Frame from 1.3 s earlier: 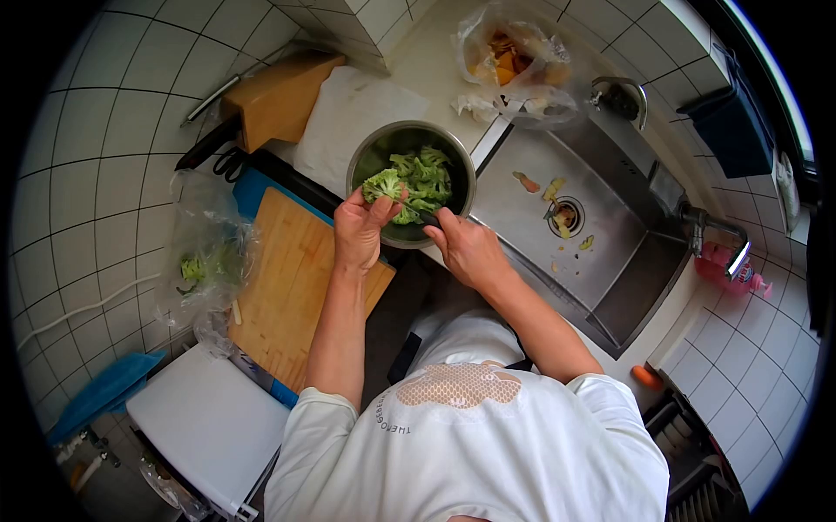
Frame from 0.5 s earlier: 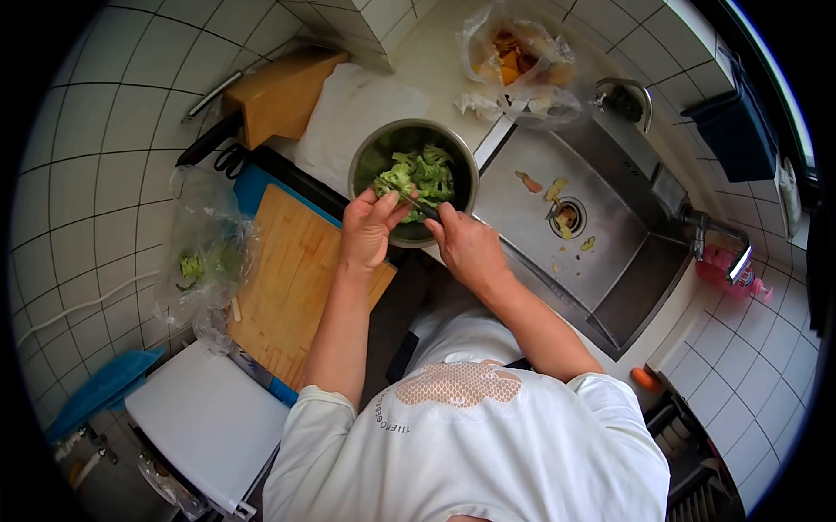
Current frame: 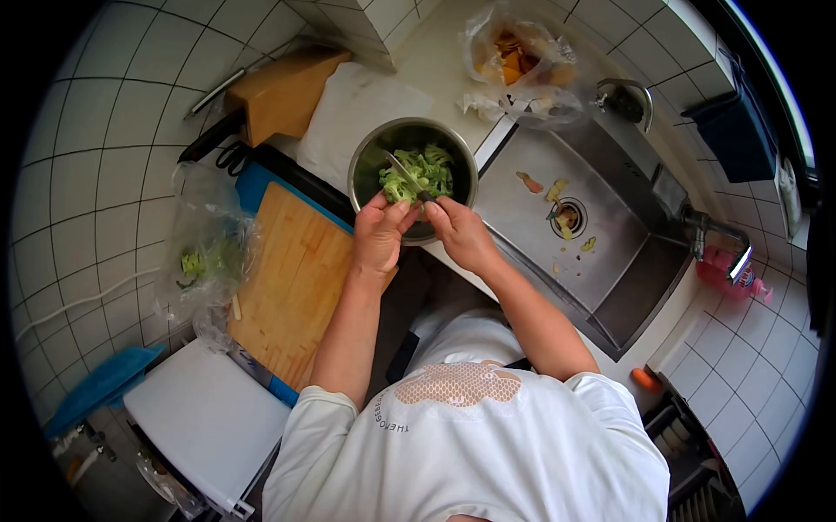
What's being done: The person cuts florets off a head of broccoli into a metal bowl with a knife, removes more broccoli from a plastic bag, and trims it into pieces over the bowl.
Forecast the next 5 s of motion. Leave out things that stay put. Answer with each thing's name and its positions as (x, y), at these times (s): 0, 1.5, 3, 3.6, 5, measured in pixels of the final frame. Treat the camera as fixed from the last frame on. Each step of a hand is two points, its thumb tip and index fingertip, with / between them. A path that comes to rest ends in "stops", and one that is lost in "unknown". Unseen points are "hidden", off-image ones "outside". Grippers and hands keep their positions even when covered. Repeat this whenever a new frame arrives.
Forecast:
black-handled knife: (414, 183) (418, 204) (431, 217) (422, 204) (469, 174)
left hand: (401, 200)/(408, 180) (384, 204)/(388, 169) (396, 198)/(394, 174) (393, 196)/(398, 173) (407, 188)/(398, 171)
right hand: (425, 208)/(430, 212) (431, 227)/(437, 218) (429, 230)/(441, 218) (424, 223)/(433, 226) (469, 203)/(474, 198)

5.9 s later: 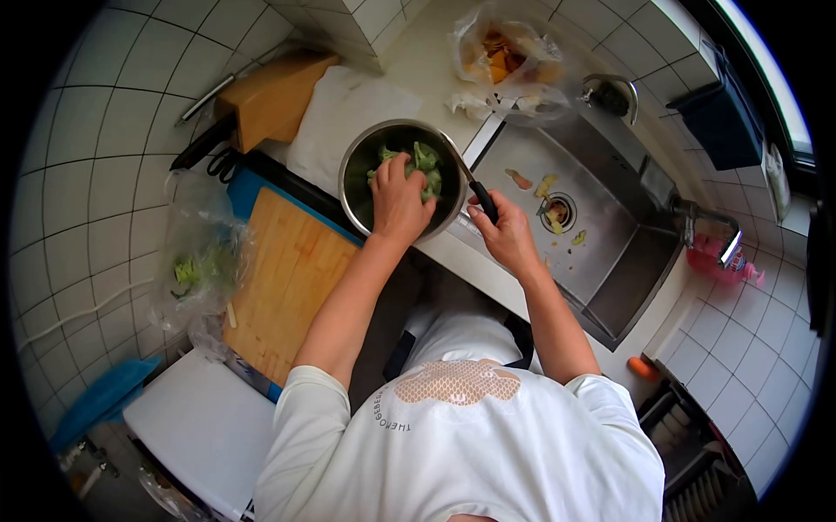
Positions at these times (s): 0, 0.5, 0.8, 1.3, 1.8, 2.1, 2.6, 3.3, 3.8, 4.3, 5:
black-handled knife: (470, 179) (467, 180) (468, 181) (441, 202) (439, 207) (438, 209) (435, 208) (424, 190) (427, 179) (421, 204) (427, 209)
broccoli piece: hidden hidden (402, 177) (387, 180) (383, 182) (383, 182) (383, 184) (385, 187) (389, 191) (386, 188) (383, 185)
left hand: (431, 197)/(422, 180) (431, 190)/(425, 172) (411, 181)/(399, 171) (397, 183)/(378, 164) (397, 185)/(381, 170) (398, 185)/(380, 169) (398, 189)/(382, 176) (398, 191)/(386, 180) (401, 198)/(386, 183) unknown
right hand: (472, 210)/(476, 205) (467, 210)/(470, 203) (468, 211)/(470, 206) (448, 215)/(448, 215) (444, 222)/(450, 215) (444, 224)/(449, 216) (441, 226)/(453, 222) (433, 211)/(443, 220) (437, 200)/(451, 205) (434, 225)/(446, 224) (434, 228)/(450, 226)

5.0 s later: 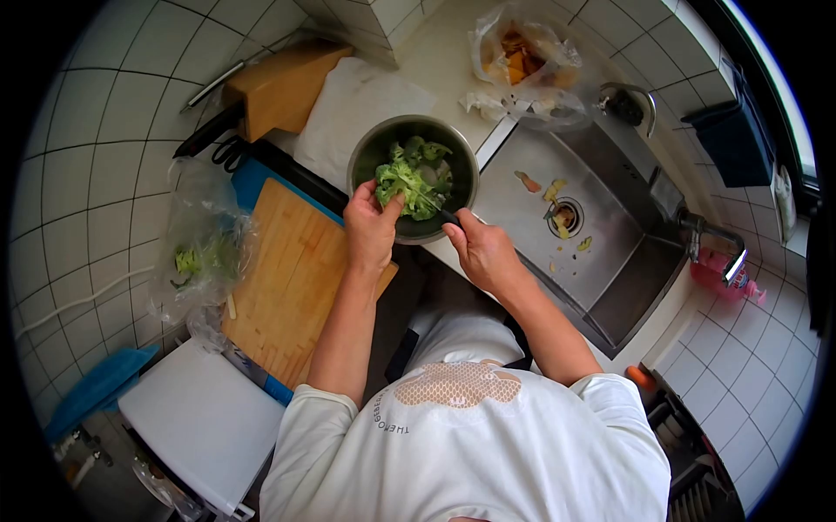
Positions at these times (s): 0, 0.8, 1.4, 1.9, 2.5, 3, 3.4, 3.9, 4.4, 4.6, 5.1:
black-handled knife: (439, 210) (434, 207) (422, 191) (416, 180) (429, 184) (438, 196) (438, 199) (438, 203) (424, 194) (432, 201) (424, 154)
left hand: (402, 194)/(391, 177) (400, 195)/(390, 182) (402, 190)/(389, 175) (401, 190)/(387, 175) (393, 189)/(387, 170) (386, 182)/(384, 171) (385, 180)/(388, 169) (395, 185)/(397, 170) stops
right hand: (445, 230)/(461, 228) (431, 221)/(451, 221) (429, 210)/(445, 210) (424, 199)/(436, 207) (441, 209)/(449, 214) (448, 218)/(457, 215) (448, 221)/(458, 217) (445, 224)/(460, 222) (435, 216)/(451, 215) (429, 212)/(449, 212) (422, 185)/(435, 184)

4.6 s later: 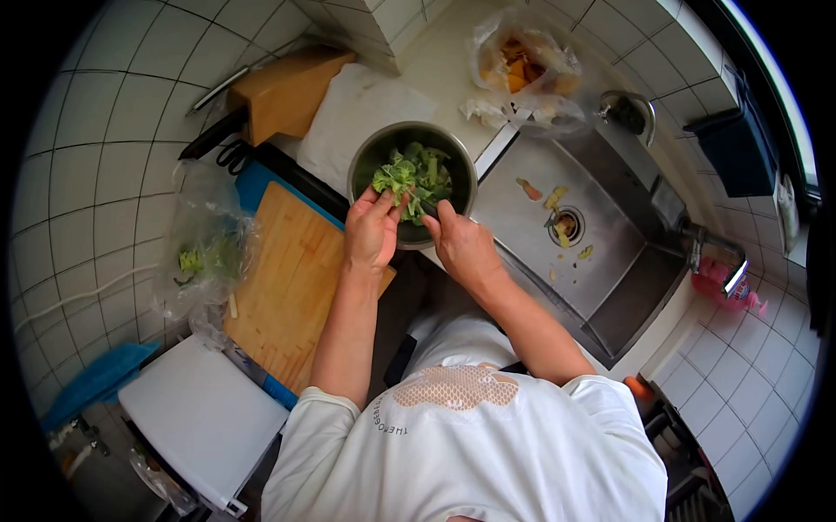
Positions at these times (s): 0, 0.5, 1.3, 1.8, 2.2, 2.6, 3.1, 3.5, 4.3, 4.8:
black-handled knife: (428, 209) (420, 162) (419, 169) (414, 193) (421, 204) (425, 211) (426, 218) stops
left hand: (389, 188)/(396, 173) (389, 192)/(394, 176) (374, 195)/(382, 185) (384, 194)/(391, 177) (379, 192)/(381, 171) (377, 192)/(378, 167) (374, 191)/(379, 169) (376, 191)/(378, 170) (380, 195)/(383, 174) (382, 192)/(387, 173)
right hand: (425, 219)/(445, 219) (417, 193)/(431, 192) (426, 198)/(436, 189) (423, 218)/(433, 210) (432, 229)/(437, 221) (436, 237)/(443, 229) (436, 243)/(443, 237) (437, 245)/(445, 237) (433, 246)/(443, 231) (423, 233)/(438, 225)

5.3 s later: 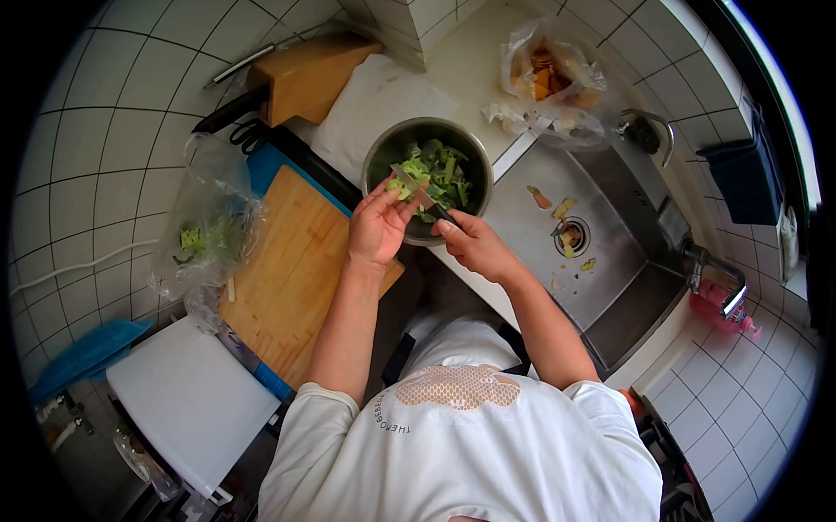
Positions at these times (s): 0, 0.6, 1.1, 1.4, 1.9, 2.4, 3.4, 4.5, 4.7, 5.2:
black-handled knife: (426, 198) (437, 150) (462, 144) (471, 141) (433, 158) (436, 158) (422, 157) (470, 150) (471, 156) (479, 163)
broccoli piece: (409, 184) (418, 190) (427, 180) (436, 168) (420, 182) (430, 191) (424, 191) hidden hidden hidden
left hand: (393, 188)/(405, 169) (402, 199)/(411, 175) (410, 193)/(418, 168) (414, 186)/(415, 164) (422, 195)/(418, 168) (428, 198)/(422, 180) (421, 198)/(414, 180) (406, 210)/(408, 184) (397, 200)/(398, 180) (420, 175)/(408, 159)
right hand: (437, 223)/(438, 237) (437, 187)/(440, 195) (446, 175)/(446, 178) (454, 171)/(454, 175) (432, 195)/(436, 189) (435, 206)/(444, 197) (433, 199)/(446, 195) (466, 187)/(480, 185) (470, 192)/(478, 189) (475, 195)/(478, 192)

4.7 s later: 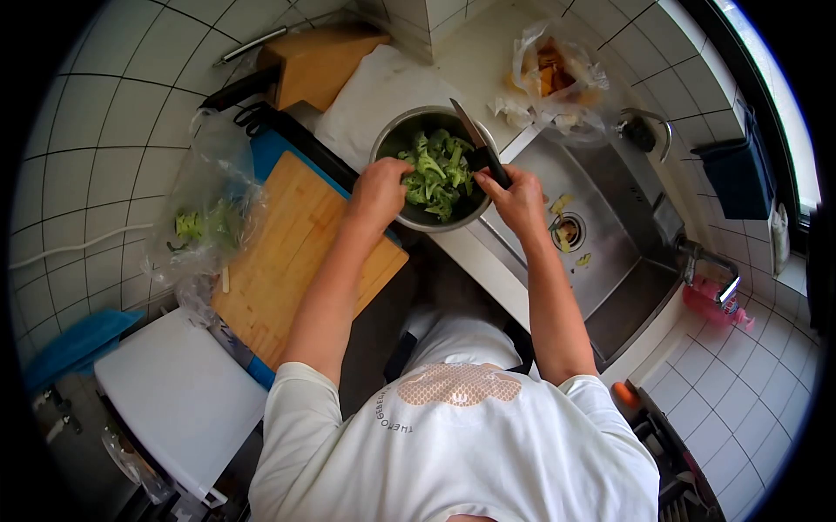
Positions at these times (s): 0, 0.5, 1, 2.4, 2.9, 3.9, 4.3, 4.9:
black-handled knife: (481, 145) (487, 152) (488, 153) (458, 199) (459, 193) (450, 169) (451, 192) (452, 193)
left hand: (404, 186)/(406, 166) (429, 161)/(417, 146) (427, 199)/(436, 179) (425, 170)/(408, 155) stops
right hand: (479, 179)/(486, 177) (484, 182)/(486, 181) (484, 182)/(486, 181) (468, 218)/(472, 212) (468, 216)/(476, 212) (461, 193)/(466, 208) (461, 216)/(474, 218) (463, 215)/(478, 219)

